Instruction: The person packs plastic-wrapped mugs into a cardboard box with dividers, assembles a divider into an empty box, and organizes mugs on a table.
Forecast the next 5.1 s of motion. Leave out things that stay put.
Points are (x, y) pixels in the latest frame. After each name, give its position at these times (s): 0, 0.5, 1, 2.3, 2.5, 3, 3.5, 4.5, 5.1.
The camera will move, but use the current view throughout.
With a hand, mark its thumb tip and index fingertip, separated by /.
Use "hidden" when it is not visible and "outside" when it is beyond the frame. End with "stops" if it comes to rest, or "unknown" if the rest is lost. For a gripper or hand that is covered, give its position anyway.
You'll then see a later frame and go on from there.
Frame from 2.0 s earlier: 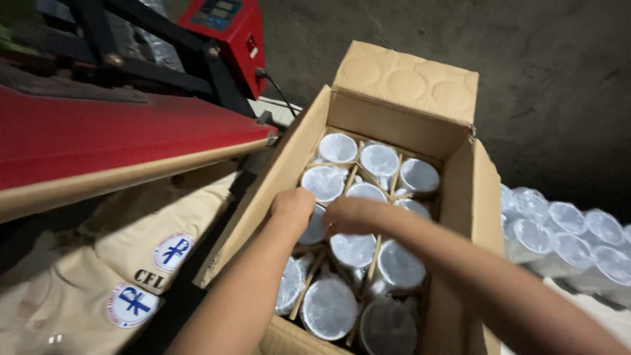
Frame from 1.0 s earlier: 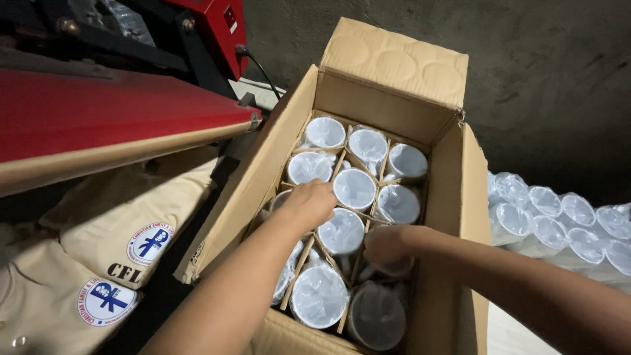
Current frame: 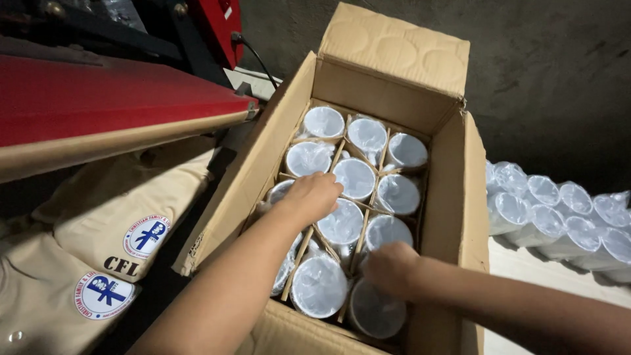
left hand: (333, 207)/(333, 196) (328, 205)/(330, 198) (326, 206)/(328, 197) (323, 206)/(325, 200) (321, 201)/(323, 194) (317, 211)/(320, 206) (311, 219)/(315, 219) (314, 198)/(316, 197) (320, 209)/(331, 188)
right hand: (382, 289)/(387, 279) (383, 271)/(386, 269) (317, 268)/(318, 252) (321, 263)/(317, 258) (318, 263)/(322, 261) (332, 257)/(343, 252) (327, 252)/(338, 251) (276, 246)/(274, 241) (362, 235)/(357, 219)

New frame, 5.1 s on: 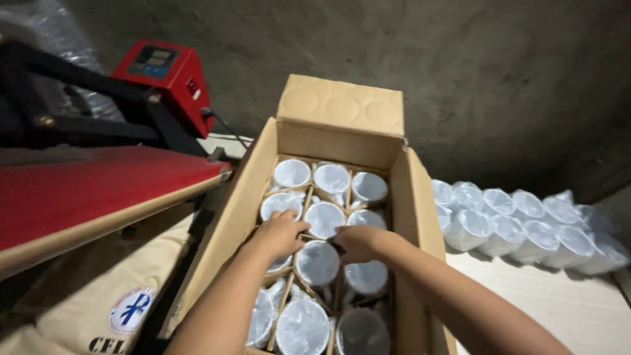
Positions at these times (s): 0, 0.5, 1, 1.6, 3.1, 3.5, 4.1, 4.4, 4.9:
cardboard divider tray: hidden outside outside outside outside (567, 275) (475, 196) (366, 198) (296, 200)
left hand: (300, 246)/(307, 226) (292, 248)/(300, 226) (352, 226)/(353, 210) outside outside outside/(576, 288) (496, 330)/(438, 303) outside/(315, 327) outside/(266, 326)
right hand: (343, 264)/(336, 250) (345, 223)/(352, 216) (451, 302)/(442, 287) outside outside outside outside (573, 130)/(572, 90) (438, 121)/(452, 83)

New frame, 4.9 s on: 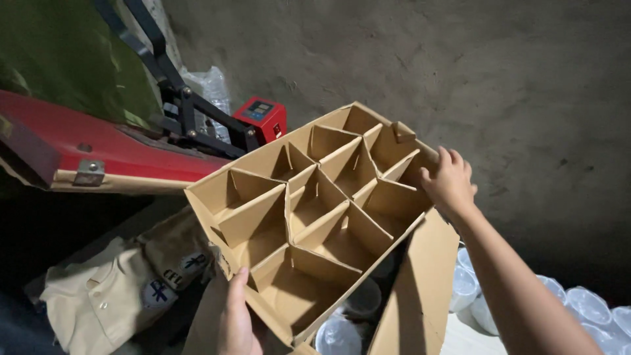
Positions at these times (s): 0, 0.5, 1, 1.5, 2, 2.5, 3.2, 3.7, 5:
cardboard divider tray: (317, 217) (317, 229) (324, 229) (334, 230) (332, 231) (331, 244) (331, 246) (332, 249) (342, 250)
left hand: (240, 270)/(253, 268) (267, 278)/(236, 272) (222, 265)/(195, 253) (225, 226)/(226, 213) (255, 214)/(250, 209) (254, 225)/(257, 230) (259, 235)/(257, 231) (253, 236)/(267, 210) (295, 197)/(304, 191)
right hand: (422, 171)/(439, 145) (430, 184)/(433, 161) (432, 193)/(446, 191) (432, 204)/(426, 193) (422, 222)/(432, 204) (415, 232)/(426, 203) (412, 238)/(422, 210) (408, 243)/(408, 218) (427, 201)/(428, 191)

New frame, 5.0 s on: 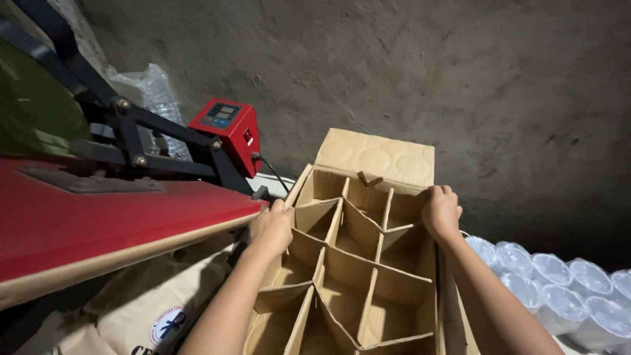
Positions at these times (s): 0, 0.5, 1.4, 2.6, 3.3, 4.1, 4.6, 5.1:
cardboard divider tray: (345, 271) (343, 272) (345, 277) (344, 279) (337, 281) (334, 281) (327, 277) (323, 275)
left hand: (284, 223)/(292, 211) (294, 222)/(291, 220) (290, 222)/(297, 205) (300, 235)/(306, 215) (327, 272)/(323, 245) (332, 340)/(324, 284) (341, 307)/(329, 259) (359, 277)/(340, 239)
right hand: (432, 202)/(430, 189) (433, 203)/(427, 193) (424, 222)/(444, 201) (397, 267)/(397, 252) (389, 297)/(387, 260) outside/(366, 298) (369, 348)/(366, 287) (378, 315)/(385, 261)

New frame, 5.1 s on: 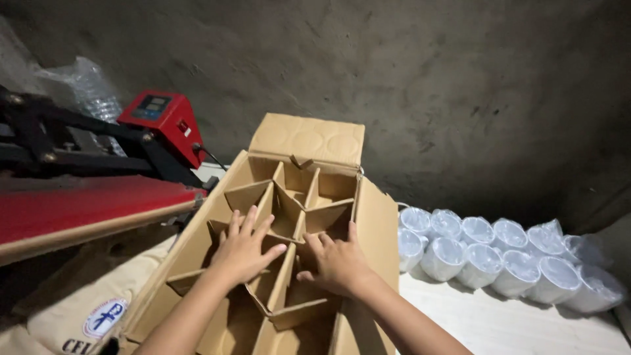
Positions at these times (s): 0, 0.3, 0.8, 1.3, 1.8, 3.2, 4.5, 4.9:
cardboard divider tray: (266, 251) (264, 250) (291, 240) stops
plastic-wrapped white mug: (595, 289) (595, 289) (595, 289) (595, 289) (595, 289) (618, 289) outside outside
plastic-wrapped white mug: (554, 280) (554, 280) (554, 280) (554, 280) (554, 280) (562, 281) outside outside
left hand: (284, 247)/(269, 214) (282, 248)/(268, 217) (374, 254)/(355, 217) (574, 350)/(546, 316) (599, 328)/(586, 297) (576, 306)/(573, 299) outside outside
right hand: (298, 278)/(309, 231) (314, 261)/(320, 240) (438, 294)/(436, 269) (592, 328)/(599, 312) (609, 313)/(626, 291) (610, 303)/(610, 303) outside outside

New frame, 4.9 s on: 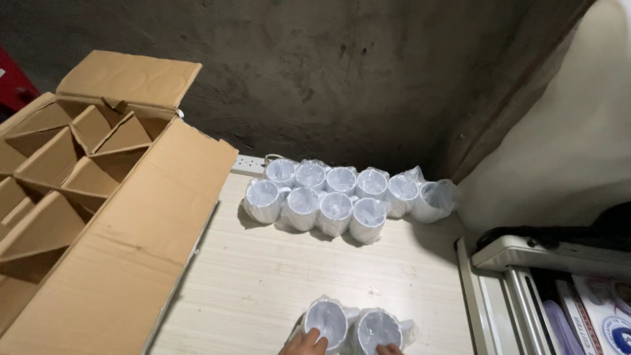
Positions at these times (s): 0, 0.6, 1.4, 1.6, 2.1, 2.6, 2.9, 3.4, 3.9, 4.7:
plastic-wrapped white mug: (380, 333) (368, 318) (368, 318) (368, 318) (368, 318) (368, 318) (368, 318) (368, 318) hidden hidden
plastic-wrapped white mug: (368, 219) (368, 216) (377, 278) stops
plastic-wrapped white mug: (334, 213) (334, 211) (334, 266) stops
plastic-wrapped white mug: (301, 208) (301, 208) (301, 208) (301, 208) (300, 207) (304, 222) (299, 243) (294, 261) (284, 262) (284, 262)
plastic-wrapped white mug: (263, 201) (263, 201) (263, 201) (263, 201) (260, 198) (248, 232) (256, 293) (280, 308) (275, 280) hidden
left hand: (321, 343)/(319, 336) (336, 228)/(338, 220) (335, 284)/(336, 286) (334, 289)/(337, 288) (270, 217)/(266, 203) (257, 251)/(257, 247) (257, 320)/(253, 320) (288, 320)/(284, 315) (338, 266)/(333, 251) (395, 216)/(397, 214)
right hand: (387, 341)/(391, 318) (358, 236)/(364, 225) (367, 298)/(371, 293) (365, 299)/(371, 299) (300, 232)/(306, 209) (298, 236)/(299, 233) (296, 259)/(298, 258) (289, 280)/(291, 272) (402, 226)/(404, 210) (424, 229)/(424, 222)

